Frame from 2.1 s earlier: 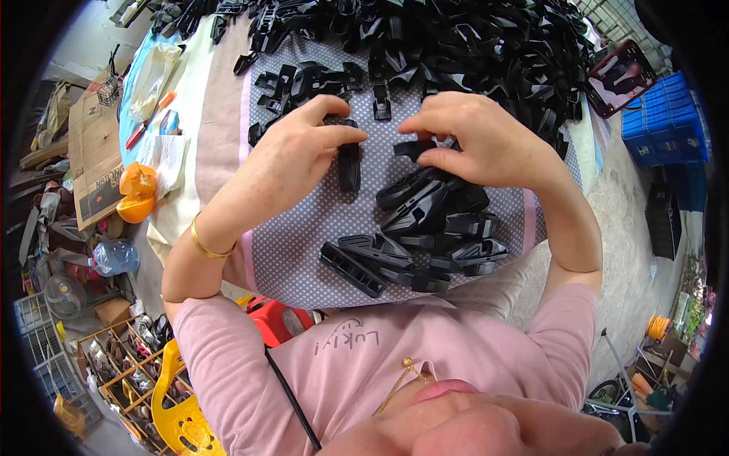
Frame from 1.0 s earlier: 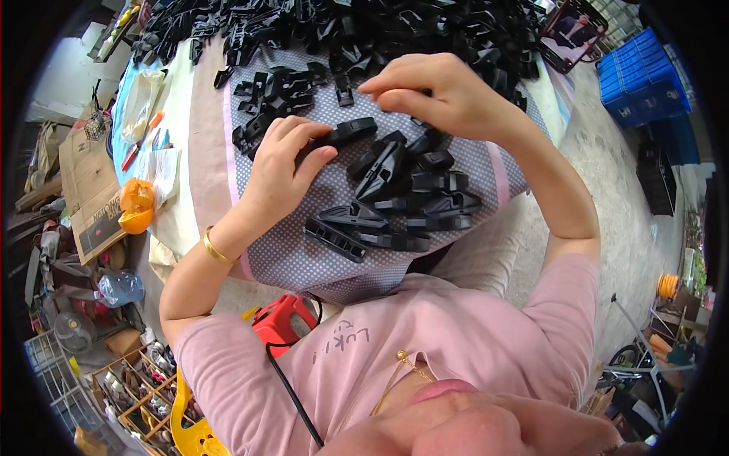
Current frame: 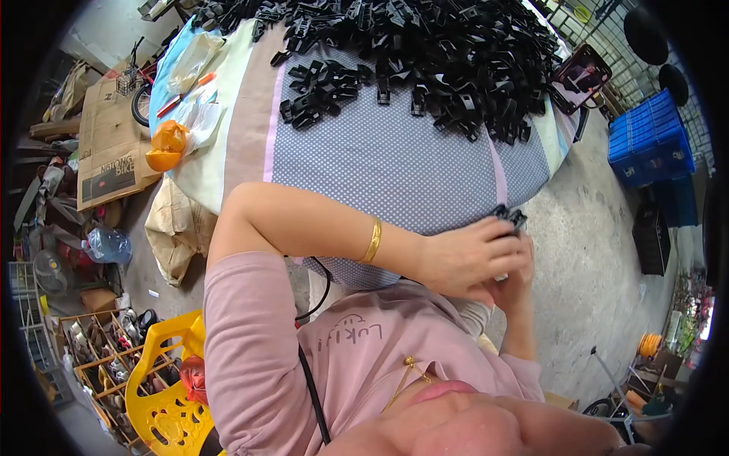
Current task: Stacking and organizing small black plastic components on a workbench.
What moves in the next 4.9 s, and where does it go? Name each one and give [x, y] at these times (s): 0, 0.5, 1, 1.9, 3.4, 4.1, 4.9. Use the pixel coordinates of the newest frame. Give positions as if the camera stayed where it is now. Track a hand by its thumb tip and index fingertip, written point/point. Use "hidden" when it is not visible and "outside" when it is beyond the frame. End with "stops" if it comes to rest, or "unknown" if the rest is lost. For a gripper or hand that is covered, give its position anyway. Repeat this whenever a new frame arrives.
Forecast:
long black plastic housing: hidden hidden hidden [381, 117] [430, 169] [431, 167] [429, 183]
small black plastic clip: hidden hidden hidden hidden [465, 166] [453, 167] [458, 187]
left hand: [486, 299]/[528, 254] [308, 66]/[284, 49] [296, 13]/[303, 21] [369, 111]/[375, 99] [423, 182]/[430, 167] [428, 175]/[429, 163] [359, 47]/[363, 31]
right hand: [484, 264]/[501, 238] [424, 230]/[422, 206] [308, 98]/[315, 89] [405, 84]/[405, 56] [461, 186]/[467, 162] [457, 188]/[460, 166] [448, 203]/[456, 179]

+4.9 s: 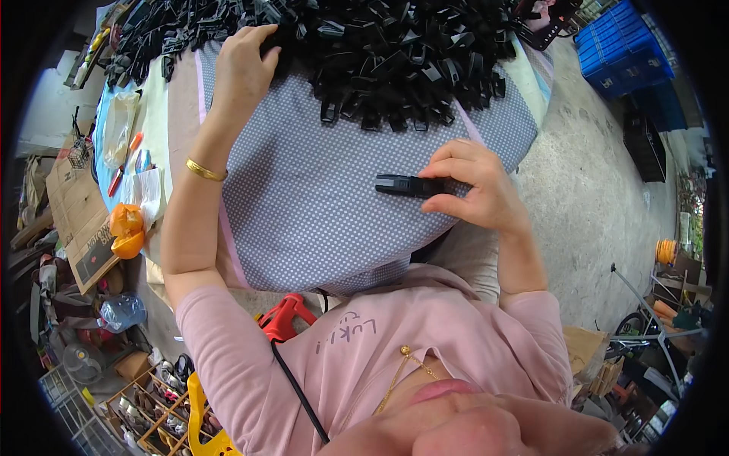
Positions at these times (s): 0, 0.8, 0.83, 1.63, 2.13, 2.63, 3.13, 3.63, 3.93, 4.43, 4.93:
long black plastic housing: [399, 185] [401, 208] stops
small black plastic clip: [433, 187] [432, 206] stops
long black plastic housing: hidden hidden hidden [397, 157] [397, 164] [405, 183] stops
small black plastic clip: hidden hidden hidden [437, 162] [424, 165] [438, 185] stops
small black plastic clip: hidden [425, 135] [424, 140] [426, 135] [426, 135] [426, 135] [432, 137] [442, 146] [435, 143] [437, 145] [418, 147]
long black plastic housing: hidden hidden hidden hidden hidden hidden [266, 58] [405, 149] [395, 159] [394, 149] [390, 148]
left hand: [273, 45]/[271, 26] [240, 65]/[237, 38] [237, 65]/[234, 38] [381, 159]/[392, 137] [388, 173]/[388, 159] [309, 65]/[300, 62] [259, 65]/[247, 59] [394, 145]/[384, 139] [393, 164]/[388, 135] [385, 157]/[381, 138] [386, 161]/[386, 142]
right hand: [428, 198]/[429, 169] [444, 150]/[440, 140] [443, 150]/[439, 140] [442, 176]/[442, 152] [427, 180]/[425, 155] [439, 133]/[444, 114] [421, 145]/[428, 125] [446, 143]/[445, 123] [433, 154]/[431, 131] [437, 157]/[438, 131] [423, 157]/[418, 134]

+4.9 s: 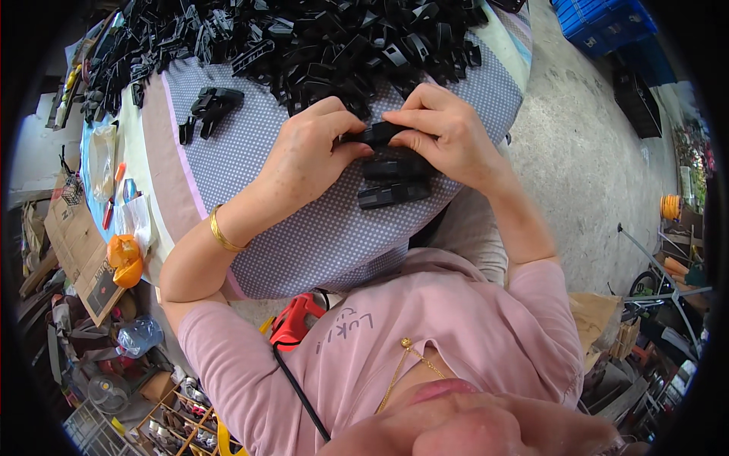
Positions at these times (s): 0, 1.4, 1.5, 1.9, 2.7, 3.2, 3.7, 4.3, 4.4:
long black plastic housing: [384, 170] [390, 152] [392, 150] [387, 159] hidden hidden hidden hidden hidden
small black plastic clip: [418, 168] [424, 151] [425, 150] [422, 153] hidden hidden hidden hidden hidden
small black plastic clip: [393, 130] [406, 121] [406, 121] [406, 129] hidden hidden hidden hidden hidden
long black plastic housing: [364, 136] [383, 123] [383, 123] [382, 131] hidden hidden hidden hidden hidden
long black plastic housing: hidden hidden hidden hidden [252, 92] [330, 105] [382, 178] [409, 157] [411, 157]
small black plastic clip: hidden hidden hidden hidden hidden hidden [418, 108] [459, 121] [453, 129]
left hand: [362, 150]/[359, 130] [381, 159]/[379, 146] [381, 156]/[378, 144] [379, 142]/[376, 135] [250, 108]/[239, 73] [318, 117]/[314, 101] [385, 180]/[378, 170] [401, 176]/[392, 158] [404, 176]/[394, 158]
right hand: [400, 140]/[391, 116] [416, 161]/[406, 144] [418, 159]/[406, 142] [406, 199]/[398, 120] [461, 229]/[468, 202] [396, 107]/[397, 87] [434, 114]/[424, 100] [463, 136]/[457, 111] [458, 142]/[452, 119]

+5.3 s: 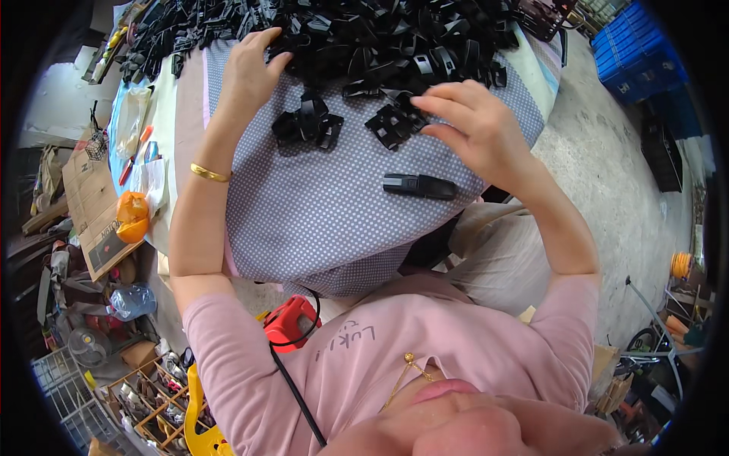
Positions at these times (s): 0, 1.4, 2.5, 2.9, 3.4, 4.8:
small black plastic clip: [415, 109] [433, 151] [422, 122] [440, 135] [443, 138] [418, 146]
long black plastic housing: hidden hidden [295, 24] [345, 62] [401, 121] [391, 145]
left hand: [287, 47]/[281, 27] [381, 165]/[380, 144] [294, 41]/[285, 21] [318, 51]/[316, 26] [400, 145]/[401, 126] [384, 156]/[389, 137]
right hand: [427, 133]/[419, 103] [445, 166]/[435, 141] [424, 131]/[413, 113] [444, 142]/[440, 122] [450, 148]/[450, 127] [436, 155]/[434, 134]

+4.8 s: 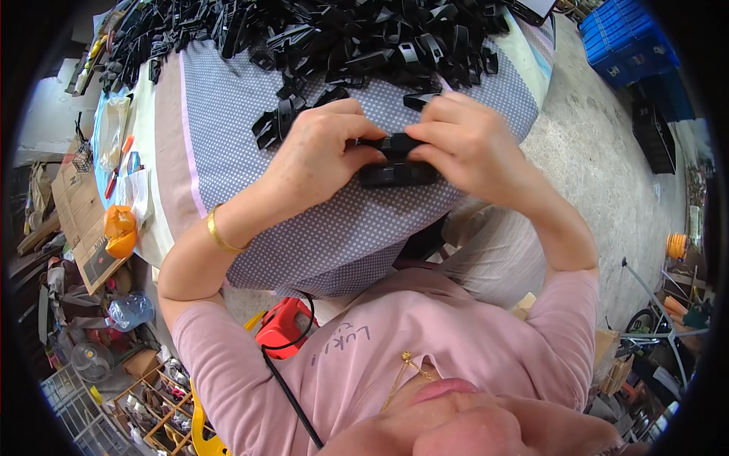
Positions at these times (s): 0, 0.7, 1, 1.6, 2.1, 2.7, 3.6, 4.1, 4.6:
small black plastic clip: [406, 144] [428, 192] stops
long black plastic housing: [376, 145] [389, 169] stops
long black plastic housing: hidden [279, 40] [298, 52] [383, 134] [380, 136] [392, 163] stops
small black plastic clip: hidden [426, 111] [441, 107] [435, 128] [422, 128] [426, 159] stops
long black plastic housing: hidden hidden hidden hidden hidden hidden [374, 128] [384, 147] [380, 139]
small black plastic clip: hidden hidden hidden hidden hidden hidden [464, 125] [454, 107] [424, 138]
left hand: [370, 153]/[374, 134] [284, 49]/[278, 24] [318, 59]/[302, 14] [367, 147]/[378, 123] [371, 147]/[366, 128] [330, 65]/[318, 47] [363, 107]/[375, 112] [374, 159]/[388, 136] [375, 152]/[372, 130]
right hand: [425, 150]/[422, 127] [430, 120]/[419, 95] [446, 129]/[426, 108] [436, 150]/[430, 119] [437, 140]/[429, 115] [418, 149]/[413, 116] [459, 133]/[450, 102] [456, 130]/[450, 102] [441, 153]/[428, 126]

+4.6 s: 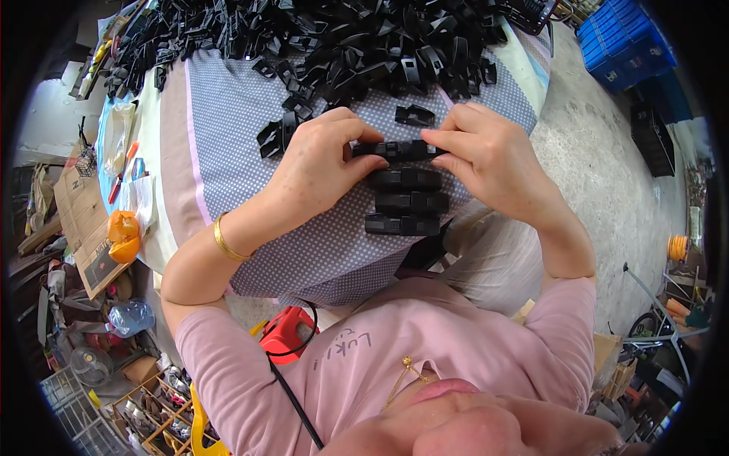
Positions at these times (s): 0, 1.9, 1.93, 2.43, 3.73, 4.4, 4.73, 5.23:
long black plastic housing: [383, 149] [385, 131] [385, 132] [392, 114] [396, 159] [396, 159] [396, 159] hidden
small black plastic clip: [415, 115] [428, 137] [428, 136] [442, 98] [428, 149] [428, 149] [428, 149] hidden
long black plastic housing: hidden hidden hidden hidden hidden [255, 31] [400, 120] [380, 129]
small black plastic clip: hidden hidden hidden hidden hidden [419, 82] [450, 94] [468, 109]
left hand: [378, 162]/[375, 141] [397, 143]/[388, 115] [402, 150]/[391, 121] [365, 144]/[374, 134] [275, 45]/[260, 23] [247, 44]/[244, 30] [370, 156]/[390, 143] [372, 148]/[371, 119]
right hand: [442, 162]/[430, 136] [439, 146]/[433, 123] [438, 149]/[433, 126] [445, 118]/[443, 93] [418, 100]/[413, 64] [425, 91]/[425, 77] [452, 97]/[442, 84] [467, 120]/[468, 98]

